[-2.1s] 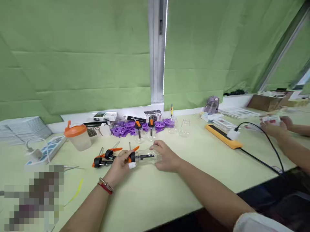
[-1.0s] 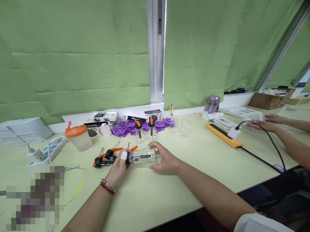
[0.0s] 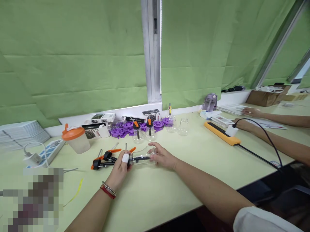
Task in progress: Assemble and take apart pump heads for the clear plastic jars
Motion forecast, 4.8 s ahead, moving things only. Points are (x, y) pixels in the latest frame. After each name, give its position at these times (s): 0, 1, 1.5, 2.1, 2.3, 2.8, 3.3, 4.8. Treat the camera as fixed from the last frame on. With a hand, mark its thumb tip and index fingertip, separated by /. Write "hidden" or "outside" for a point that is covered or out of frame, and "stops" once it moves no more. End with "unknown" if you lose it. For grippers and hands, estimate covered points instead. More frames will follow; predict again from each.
left hand: (130, 154)/(132, 156) (135, 155)/(136, 154) (128, 153)/(133, 151) (128, 153)/(132, 151) (129, 153)/(133, 152) (128, 153)/(132, 153) (126, 154)/(132, 153) (122, 151)/(125, 159)
right hand: (150, 156)/(149, 145) (155, 143)/(150, 148) (150, 150)/(148, 148) (151, 158)/(149, 140) (151, 150)/(148, 147) (151, 157)/(148, 141) (154, 147)/(150, 140) (152, 157)/(147, 144)

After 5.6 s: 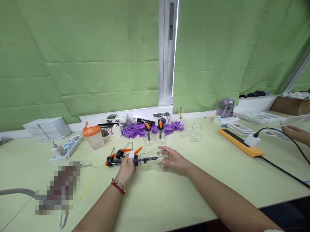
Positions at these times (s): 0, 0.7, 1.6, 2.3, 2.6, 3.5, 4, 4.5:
right hand: (163, 163)/(159, 148) (162, 158)/(159, 150) (162, 153)/(158, 158) (162, 163)/(157, 149) (162, 159)/(158, 145) (163, 155)/(160, 143) (162, 157)/(156, 155) (162, 165)/(158, 146)

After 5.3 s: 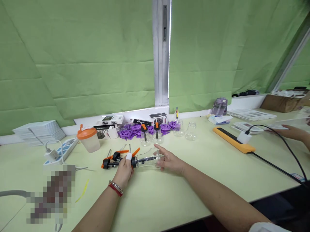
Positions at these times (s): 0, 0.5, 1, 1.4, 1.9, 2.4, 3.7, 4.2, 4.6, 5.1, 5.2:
clear plastic jar: (149, 159) (150, 160) (150, 159) (150, 160) (150, 159) (168, 141) (167, 134) stops
black and orange pump head: (134, 162) (135, 163) (136, 162) (136, 162) (136, 162) (166, 133) (167, 125) stops
clear plastic jar: (191, 131) (191, 131) (191, 131) (191, 131) (191, 131) (191, 131) (191, 131) (190, 131) (199, 128) (166, 143) (167, 147)
black and orange pump head: (116, 156) (116, 156) (116, 156) (116, 156) (116, 156) (118, 157) (117, 156) (122, 152) (124, 152) (124, 155) (125, 155)
left hand: (131, 152)/(135, 158) (133, 153)/(135, 162) (134, 153)/(135, 161) (133, 153)/(135, 161) (135, 153)/(135, 160) (124, 152)/(121, 148) (116, 155)/(118, 151) (121, 152)/(119, 144) (126, 153)/(126, 147) (123, 150)/(124, 151) (121, 149)/(125, 151)
right hand: (158, 162)/(156, 144) (157, 157)/(155, 148) (158, 155)/(155, 150) (158, 155)/(155, 150) (155, 170)/(152, 148) (165, 147)/(170, 134) (172, 136)/(176, 129) (184, 136)/(196, 130) (190, 132)/(204, 129) (164, 152)/(169, 135) (164, 155)/(167, 137)

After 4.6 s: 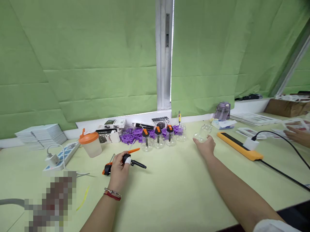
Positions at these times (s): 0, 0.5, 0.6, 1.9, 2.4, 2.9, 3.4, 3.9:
clear plastic jar: (203, 134) (171, 150) (172, 155) (168, 167) (169, 166) (168, 166) (165, 166) (164, 166)
black and orange pump head: (126, 159) (127, 161) (128, 162) (145, 167) (146, 168) (145, 168) stops
left hand: (128, 159)/(128, 152) (126, 156)/(127, 157) (124, 155)/(128, 157) (144, 163)/(146, 161) (148, 167)/(148, 163) (147, 166)/(148, 163) stops
right hand: (194, 138)/(208, 134) (168, 159)/(173, 141) (168, 162)/(170, 143) (168, 179)/(162, 156) (170, 178)/(163, 156) (170, 177)/(165, 153) (168, 171)/(166, 154) (168, 171)/(164, 152)

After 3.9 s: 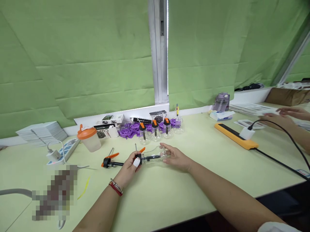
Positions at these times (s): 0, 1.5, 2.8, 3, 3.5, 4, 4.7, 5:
right hand: (163, 161)/(160, 144) (163, 154)/(160, 146) (163, 152)/(159, 145) (164, 150)/(159, 145) (163, 151)/(159, 147) (161, 157)/(160, 144) (163, 154)/(159, 144) (164, 152)/(161, 140)

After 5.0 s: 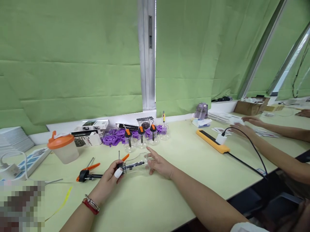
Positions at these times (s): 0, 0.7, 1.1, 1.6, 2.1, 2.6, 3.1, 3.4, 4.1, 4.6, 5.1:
right hand: (149, 161)/(146, 148) (148, 170)/(145, 149) (148, 162)/(145, 153) (147, 166)/(145, 150) (148, 169)/(146, 148) (148, 159)/(144, 155) (148, 163)/(144, 152) (149, 160)/(145, 151) (148, 160)/(144, 154) (147, 163)/(144, 152) (148, 168)/(145, 148)

